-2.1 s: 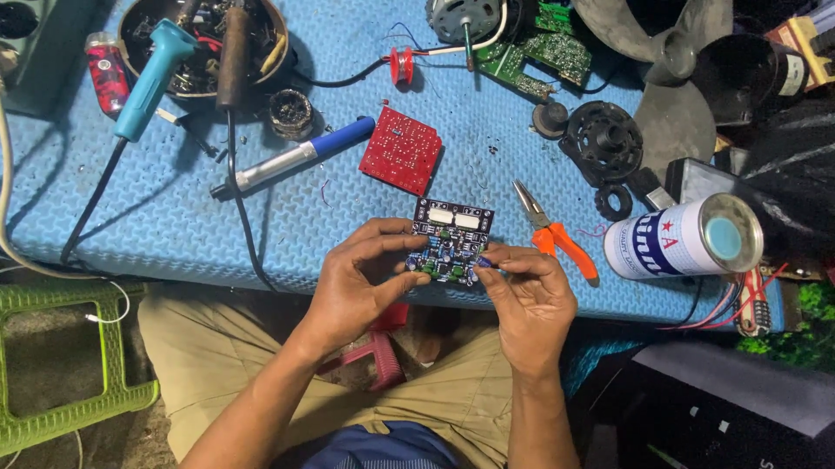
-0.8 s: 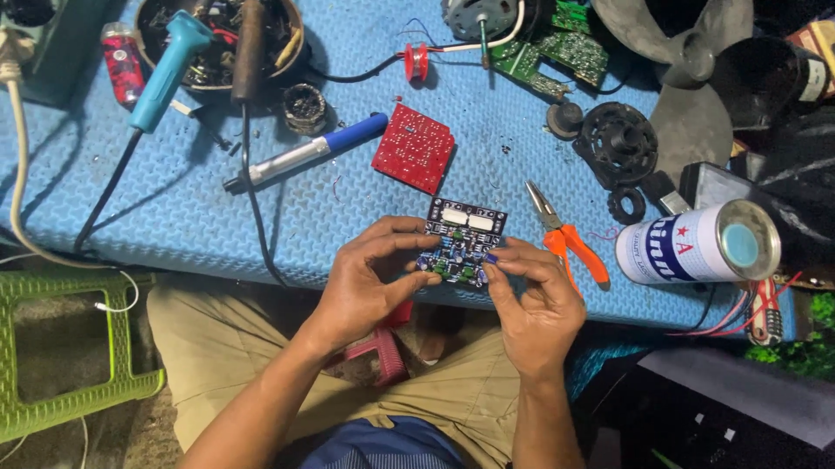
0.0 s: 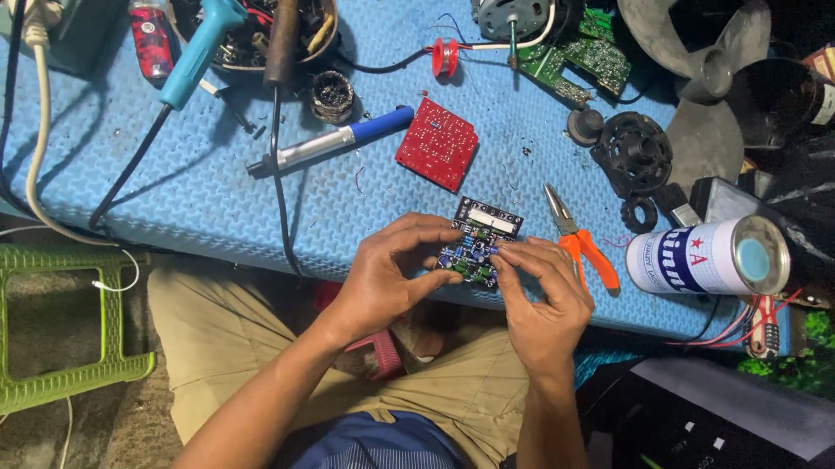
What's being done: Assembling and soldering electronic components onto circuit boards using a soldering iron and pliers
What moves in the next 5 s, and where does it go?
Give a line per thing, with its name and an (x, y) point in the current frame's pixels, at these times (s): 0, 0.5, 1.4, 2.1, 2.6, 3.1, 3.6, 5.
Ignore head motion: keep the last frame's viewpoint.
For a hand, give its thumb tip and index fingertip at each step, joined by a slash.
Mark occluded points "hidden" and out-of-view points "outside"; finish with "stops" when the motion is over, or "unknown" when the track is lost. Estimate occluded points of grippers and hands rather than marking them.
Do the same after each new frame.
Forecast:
right hand: (492, 254)/(501, 251) (507, 254)/(507, 245) (488, 250)/(490, 248) stops

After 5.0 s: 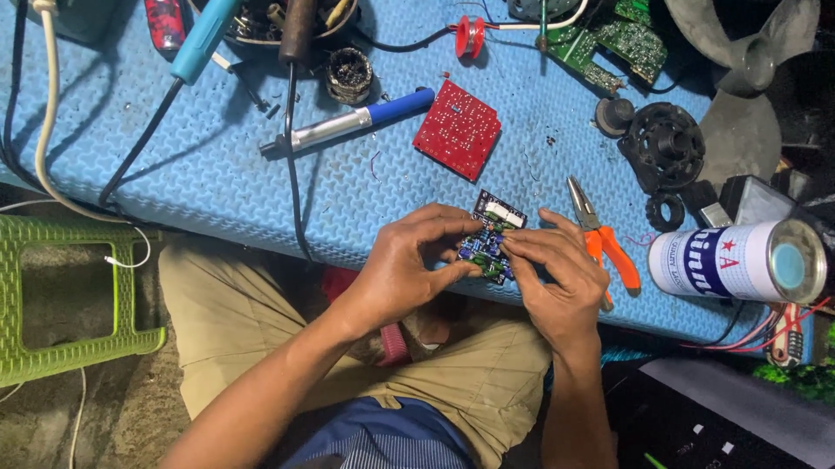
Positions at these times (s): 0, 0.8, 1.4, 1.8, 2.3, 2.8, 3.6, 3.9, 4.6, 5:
circuit board with black component side and red underside: (491, 237) (491, 237) (491, 237) (491, 237) (492, 238) (492, 238) (499, 240) (500, 238) (511, 249) (513, 271)
left hand: (477, 265)/(482, 223) (475, 265)/(481, 220) (478, 265)/(483, 223) (480, 266)/(485, 221) (479, 264)/(485, 221) (479, 266)/(484, 224) (475, 269)/(478, 221) (467, 271)/(468, 217) (473, 294)/(479, 232) (473, 266)/(485, 237)
right hand: (504, 245)/(504, 244) (503, 246)/(504, 243) (505, 249)/(506, 247) (507, 248)/(506, 245) (506, 248)/(507, 245) (504, 248)/(506, 244) (528, 248)/(527, 248) (544, 270)/(543, 264) (548, 266)/(537, 276) (560, 272)/(550, 288)

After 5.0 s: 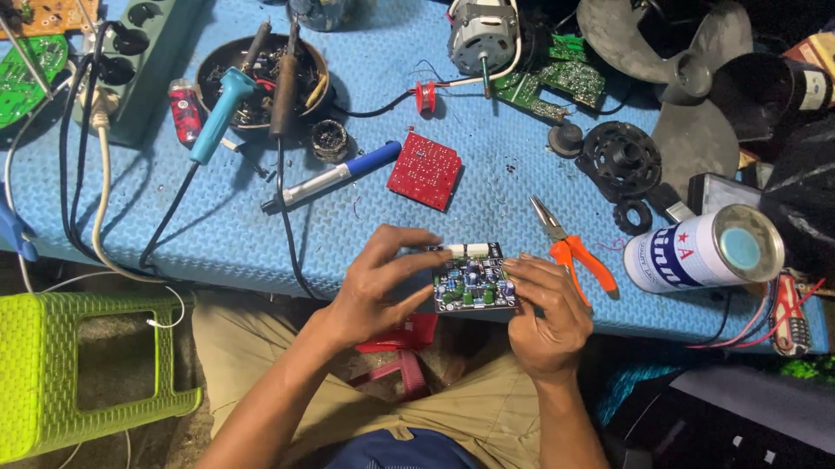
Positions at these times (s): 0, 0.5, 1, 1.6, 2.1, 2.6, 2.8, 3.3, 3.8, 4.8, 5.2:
circuit board with black component side and red underside: (472, 278) (469, 285) (466, 258) (463, 246) (398, 262) (295, 293) (292, 287) (354, 257) (458, 211) stops
wooden-handled soldering iron: (287, 66) (287, 66) (287, 66) (287, 66) (287, 66) (287, 66) (290, 71) (501, 172) (555, 245) (517, 268) (517, 268)
left hand: (440, 279)/(443, 251) (445, 281)/(468, 276) (451, 272)/(453, 231) (451, 266)/(450, 226) (390, 282)/(386, 252) (287, 316)/(285, 290) (279, 307)/(278, 284) (343, 276)/(339, 251) (448, 226)/(441, 206) stops
right hand: (512, 274)/(507, 289) (511, 276)/(503, 290) (492, 263)/(508, 263) (486, 252)/(501, 248) (451, 243)/(459, 234) (333, 124)/(270, 85) (310, 115)/(270, 100) (492, 221)/(494, 203) (553, 277)/(578, 263) (530, 299)/(539, 276) (532, 297)/(540, 275)

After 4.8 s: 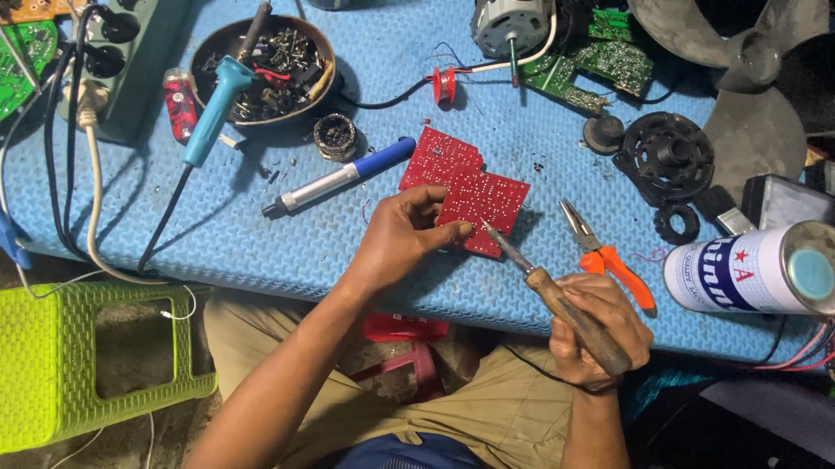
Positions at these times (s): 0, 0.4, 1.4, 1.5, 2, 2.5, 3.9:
right hand: (560, 325)/(571, 297) (562, 323)/(573, 296) (554, 316)/(565, 288) (548, 312)/(562, 292) (546, 312)/(560, 291) (545, 312)/(560, 291) (553, 319)/(562, 291)

